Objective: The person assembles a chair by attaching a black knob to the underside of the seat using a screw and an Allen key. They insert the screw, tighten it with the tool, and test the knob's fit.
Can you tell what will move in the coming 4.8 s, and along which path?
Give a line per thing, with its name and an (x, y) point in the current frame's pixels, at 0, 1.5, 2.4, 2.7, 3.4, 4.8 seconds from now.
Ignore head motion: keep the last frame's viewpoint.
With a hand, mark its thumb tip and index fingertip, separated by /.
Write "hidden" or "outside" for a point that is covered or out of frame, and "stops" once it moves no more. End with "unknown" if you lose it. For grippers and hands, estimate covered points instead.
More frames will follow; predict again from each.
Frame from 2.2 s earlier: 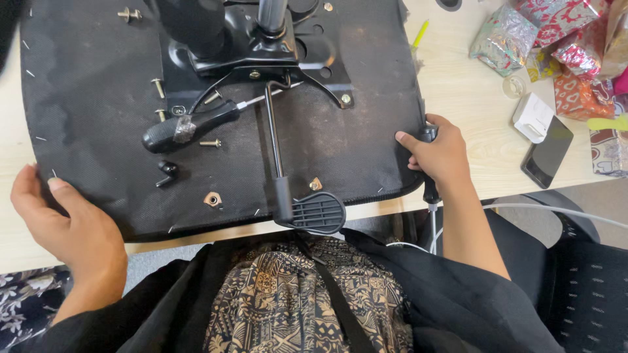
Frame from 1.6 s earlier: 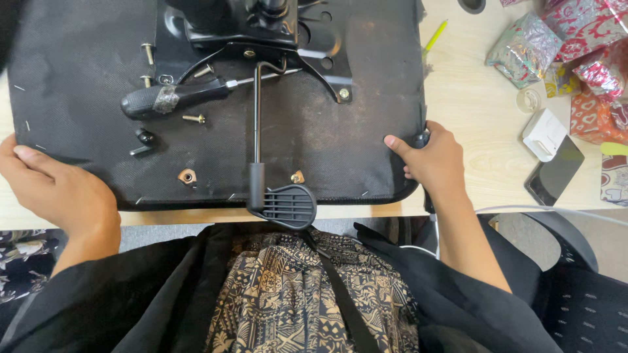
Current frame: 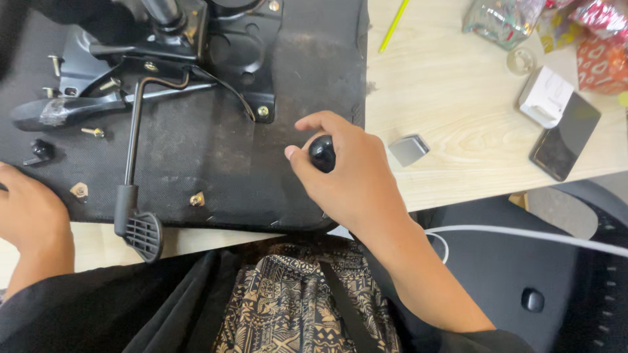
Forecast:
black office chair seat with metal mechanism: (152, 54) (35, 36) stops
screwdriver with glossy black rounded handle: (323, 157) (250, 144) (203, 163) (154, 171) (147, 166) (100, 197)
left hand: (18, 184)/outside (124, 122)/(118, 78) (198, 188)/(184, 200) (184, 183)/(170, 202) (77, 165)/(78, 145) outside
right hand: (293, 151)/(301, 130) (288, 61)/(265, 148) (223, 117)/(238, 181) (149, 120)/(192, 187) (160, 118)/(184, 175) (85, 187)/(115, 223)

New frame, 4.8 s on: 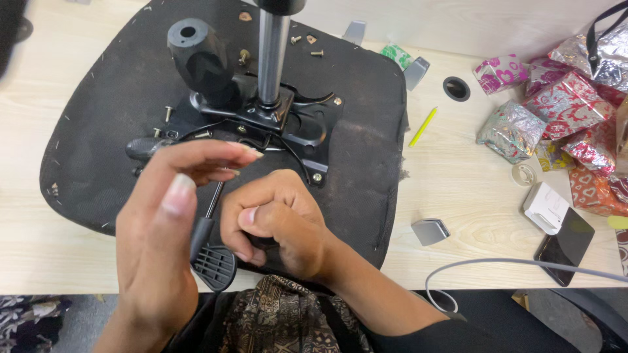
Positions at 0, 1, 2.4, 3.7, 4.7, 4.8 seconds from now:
screwdriver with glossy black rounded handle: (260, 235) (250, 229) (274, 202) (255, 184) (267, 198) (266, 199)
left hand: (179, 185)/(224, 158) (273, 208)/(279, 153) (290, 221)/(286, 173) (249, 184)/(244, 155) (260, 233)/(283, 177) (258, 229)/(278, 188)
right hand: (259, 226)/(259, 257) (240, 207)/(249, 175) (295, 137)/(246, 201) (233, 176)/(254, 170) (260, 211)/(281, 162) (241, 200)/(275, 156)

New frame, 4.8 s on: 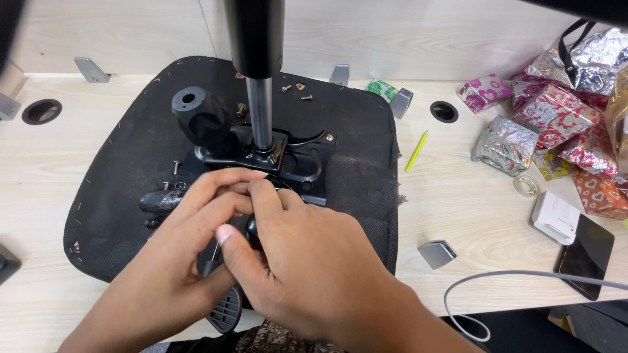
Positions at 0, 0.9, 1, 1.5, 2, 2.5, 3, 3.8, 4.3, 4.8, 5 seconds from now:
screwdriver with glossy black rounded handle: (252, 231) (248, 229) (248, 229) (246, 228) (247, 233) (249, 238) (218, 236) (218, 254) (212, 271) (223, 263) (225, 261)
left hand: (248, 260)/(263, 221) (236, 256)/(251, 222) (241, 255)/(246, 211) (250, 260)/(251, 186) (238, 257)/(239, 182) (253, 268)/(255, 207) (222, 267)/(234, 246) (237, 273)/(251, 240) (219, 283)/(231, 241) (223, 285)/(238, 250) (222, 279)/(234, 242)
right hand: (225, 233)/(259, 193) (239, 261)/(238, 225) (238, 254)/(235, 209) (206, 251)/(220, 205) (242, 272)/(198, 206) (183, 290)/(194, 243) (218, 258)/(206, 213) (212, 272)/(201, 220) (196, 300)/(183, 241) (212, 277)/(187, 241) (217, 280)/(201, 248)

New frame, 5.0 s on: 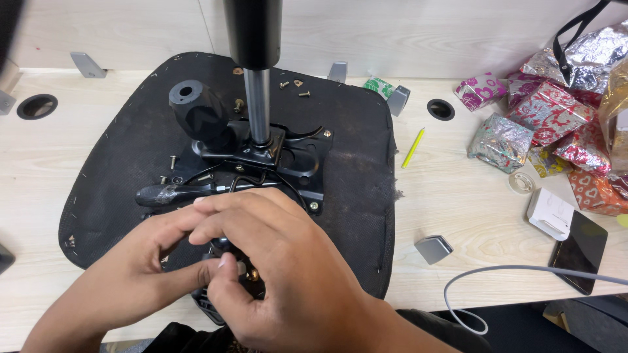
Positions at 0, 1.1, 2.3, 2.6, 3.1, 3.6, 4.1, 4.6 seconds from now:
left hand: (223, 269)/(234, 234) (227, 278)/(242, 225) (206, 279)/(224, 228) (220, 274)/(241, 226) (211, 282)/(230, 225) (218, 279)/(242, 224) (221, 284)/(233, 234) (230, 284)/(249, 234)
right hand: (218, 267)/(203, 235) (199, 284)/(200, 229) (201, 276)/(207, 224) (218, 272)/(199, 231) (194, 275)/(209, 213) (212, 276)/(196, 228) (185, 283)/(199, 222) (224, 284)/(204, 245)

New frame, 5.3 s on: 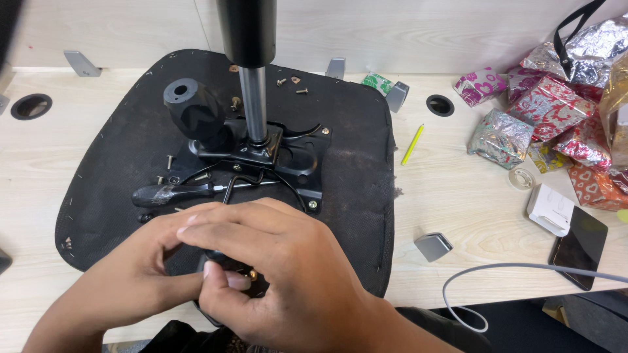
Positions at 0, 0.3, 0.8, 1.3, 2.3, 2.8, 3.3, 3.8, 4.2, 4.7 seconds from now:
screwdriver with glossy black rounded handle: (222, 259) (217, 260) (222, 248) (224, 254) (209, 270) (225, 259) (221, 262) (222, 254) (223, 252) (218, 258)
left hand: (220, 281)/(245, 231) (224, 278)/(238, 236) (216, 284)/(237, 234) (223, 284)/(239, 234) (227, 289)/(240, 244) (222, 294)/(250, 233) (228, 286)/(247, 224) (214, 287)/(239, 228) (213, 284)/(235, 234) (219, 287)/(247, 221)
right hand: (208, 274)/(181, 230) (204, 276)/(174, 234) (203, 273)/(214, 227) (206, 286)/(194, 232) (184, 302)/(181, 260) (206, 283)/(204, 242) (200, 296)/(187, 250) (196, 275)/(207, 235) (195, 275)/(204, 234) (199, 272)/(196, 242)

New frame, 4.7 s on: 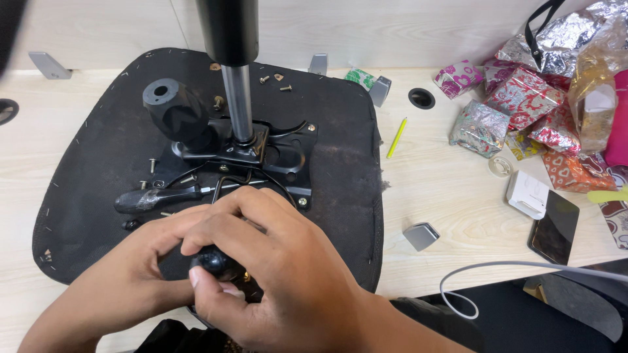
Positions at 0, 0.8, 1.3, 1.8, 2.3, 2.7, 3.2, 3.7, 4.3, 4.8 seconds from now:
left hand: (215, 292)/(241, 224) (207, 294)/(232, 237) (218, 296)/(239, 233) (213, 306)/(239, 232) (217, 290)/(230, 228) (198, 296)/(227, 234) (204, 297)/(231, 237) (208, 300)/(236, 242) (209, 302)/(230, 236) (213, 301)/(226, 249)
right hand: (195, 279)/(191, 249) (183, 294)/(195, 235) (206, 299)/(176, 268) (180, 304)/(190, 249) (201, 293)/(180, 261) (181, 295)/(189, 243) (179, 299)/(185, 248) (185, 296)/(216, 237) (180, 302)/(184, 243) (197, 303)/(178, 247)

